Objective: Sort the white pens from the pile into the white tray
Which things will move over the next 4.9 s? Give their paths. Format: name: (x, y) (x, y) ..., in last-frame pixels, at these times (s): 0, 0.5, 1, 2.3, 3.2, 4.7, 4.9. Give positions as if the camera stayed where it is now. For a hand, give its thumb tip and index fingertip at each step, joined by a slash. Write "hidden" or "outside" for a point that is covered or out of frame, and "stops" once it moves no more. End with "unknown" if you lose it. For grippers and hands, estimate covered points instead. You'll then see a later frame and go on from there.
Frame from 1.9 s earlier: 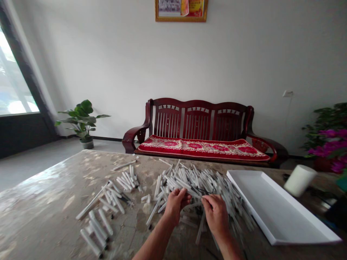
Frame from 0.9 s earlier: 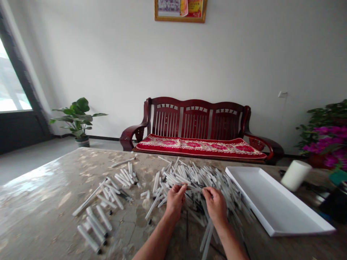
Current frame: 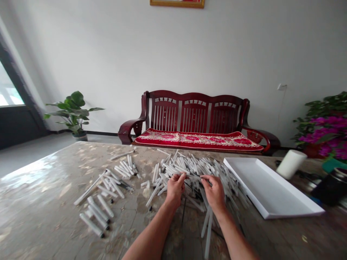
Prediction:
white pen with black tip: (192, 177) (193, 175) (193, 177) (191, 177) (186, 174) (184, 181) (183, 181)
left hand: (187, 172)/(185, 178) (187, 172)/(186, 178) (187, 172)/(186, 178) (182, 170)/(182, 173) (174, 168)/(175, 171) (177, 169)/(178, 174) (176, 168)/(176, 174)
right hand: (203, 178)/(201, 178) (203, 177)/(201, 176) (203, 176)/(201, 179) (202, 179)/(198, 179) (207, 179)/(204, 171) (191, 186)/(188, 187) (190, 186)/(186, 187)

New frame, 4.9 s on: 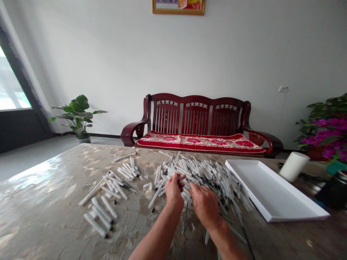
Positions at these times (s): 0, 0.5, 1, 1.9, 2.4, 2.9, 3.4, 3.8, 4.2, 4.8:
small bunch of white pens: (129, 170) (129, 170) (129, 170) (129, 170) (129, 170) (129, 170) (129, 170) (128, 169) (135, 172) (149, 180)
large pile of white pens: (201, 178) (201, 178) (201, 178) (200, 183) (195, 178) (194, 175) (191, 177) (197, 178) stops
left hand: (178, 169)/(178, 176) (178, 168)/(178, 176) (194, 185)/(193, 176) (226, 243)/(235, 230) (217, 217)/(222, 210) (204, 205)/(210, 200) (194, 214)/(201, 207) (141, 169)/(139, 166) (143, 176)/(143, 175) (152, 186)/(156, 179)
right hand: (192, 187)/(188, 189) (187, 191)/(188, 201) (218, 179)/(215, 172) (266, 168)/(263, 165) (224, 188)/(226, 176) (221, 187)/(223, 177) (215, 189)/(214, 179) (173, 235)/(165, 212) (183, 203)/(176, 198) (190, 204)/(180, 203)

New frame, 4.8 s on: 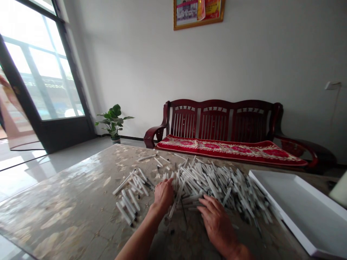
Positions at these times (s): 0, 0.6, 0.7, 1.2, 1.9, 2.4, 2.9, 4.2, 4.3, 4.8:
white pen with black tip: hidden hidden hidden (208, 190) (210, 196) (212, 195) (213, 196) (212, 195) (212, 196) (202, 189)
left hand: (170, 187)/(174, 181) (166, 180)/(168, 177) (167, 177)/(168, 174) (196, 192)/(199, 192) (200, 196)/(203, 197) (201, 196)/(203, 196) (201, 197)/(204, 197) (200, 196)/(204, 197) (200, 194)/(203, 199) (197, 184)/(197, 184)
right hand: (207, 211)/(197, 208) (183, 259)/(181, 248) (181, 247)/(183, 245) (223, 193)/(218, 194) (222, 197)/(220, 197) (222, 194)/(218, 193) (223, 193)/(221, 202) (223, 193)/(221, 203) (224, 192)/(222, 202) (215, 199)/(213, 200)

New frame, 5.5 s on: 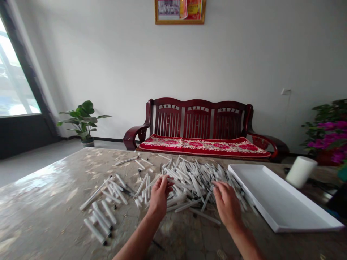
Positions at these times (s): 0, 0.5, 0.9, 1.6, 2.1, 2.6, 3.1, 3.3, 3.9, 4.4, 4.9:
white pen with black tip: (176, 183) (184, 194) (182, 192) hidden hidden hidden hidden hidden hidden hidden hidden
loose bunch of white pens: (115, 192) (115, 192) (115, 192) (115, 192) (115, 191) (126, 191) (151, 191) (153, 194) hidden hidden hidden
left hand: (168, 176)/(167, 178) (179, 182)/(178, 187) (178, 181)/(177, 184) (173, 175)/(172, 177) (143, 181)/(139, 172) (144, 186)/(142, 183) (147, 190)/(155, 182) (148, 182)/(155, 174) (138, 176)/(141, 168) (138, 175)/(142, 174) (155, 175)/(158, 176)
right hand: (214, 187)/(211, 183) (190, 198)/(189, 211) (186, 198)/(187, 209) (203, 193)/(201, 194) (204, 196)/(202, 189) (203, 197)/(199, 196) (205, 196)/(201, 195) (205, 197)/(200, 195) (207, 196)/(201, 193) (206, 199)/(200, 197) (205, 198)/(199, 196)

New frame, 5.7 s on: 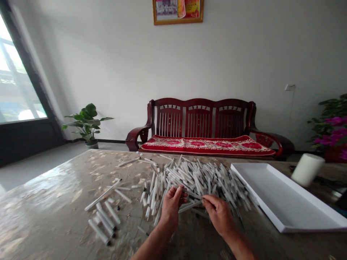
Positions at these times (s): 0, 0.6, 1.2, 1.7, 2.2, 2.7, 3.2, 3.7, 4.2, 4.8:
white pen with black tip: (192, 194) (193, 195) (193, 195) (193, 194) (193, 194) (193, 194) (184, 189) hidden hidden hidden
left hand: (184, 187)/(184, 189) (183, 189)/(182, 190) (184, 190)/(183, 190) (184, 189)/(183, 190) (183, 189)/(182, 191) (183, 188)/(183, 191) (178, 185)/(176, 188) (181, 188)/(177, 180) (179, 192)/(178, 183) (126, 183)/(128, 178)
right hand: (204, 199)/(200, 201) (204, 197)/(201, 195) (206, 196)/(203, 201) (206, 196)/(204, 197) (206, 195)/(205, 197) (206, 196)/(204, 197) (217, 190)/(217, 190) (204, 201)/(203, 191) (195, 202)/(192, 189) (194, 207)/(190, 200)

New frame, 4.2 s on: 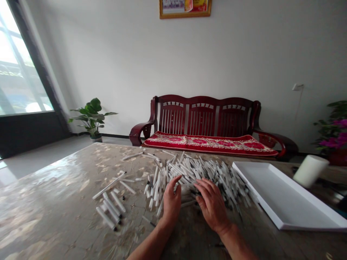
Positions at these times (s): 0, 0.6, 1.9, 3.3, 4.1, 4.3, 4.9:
long white pen: (109, 186) (104, 189) (199, 188) (204, 190) stops
left hand: (181, 186)/(181, 178) (130, 175)/(132, 171) (192, 179)/(192, 183) (198, 195)/(201, 192) (198, 194)/(200, 193) stops
right hand: (197, 196)/(193, 184) (196, 200)/(191, 194) (200, 195)/(198, 204) (211, 186)/(209, 188) (212, 185)/(210, 185) (211, 185)/(211, 192) (217, 184)/(213, 183)

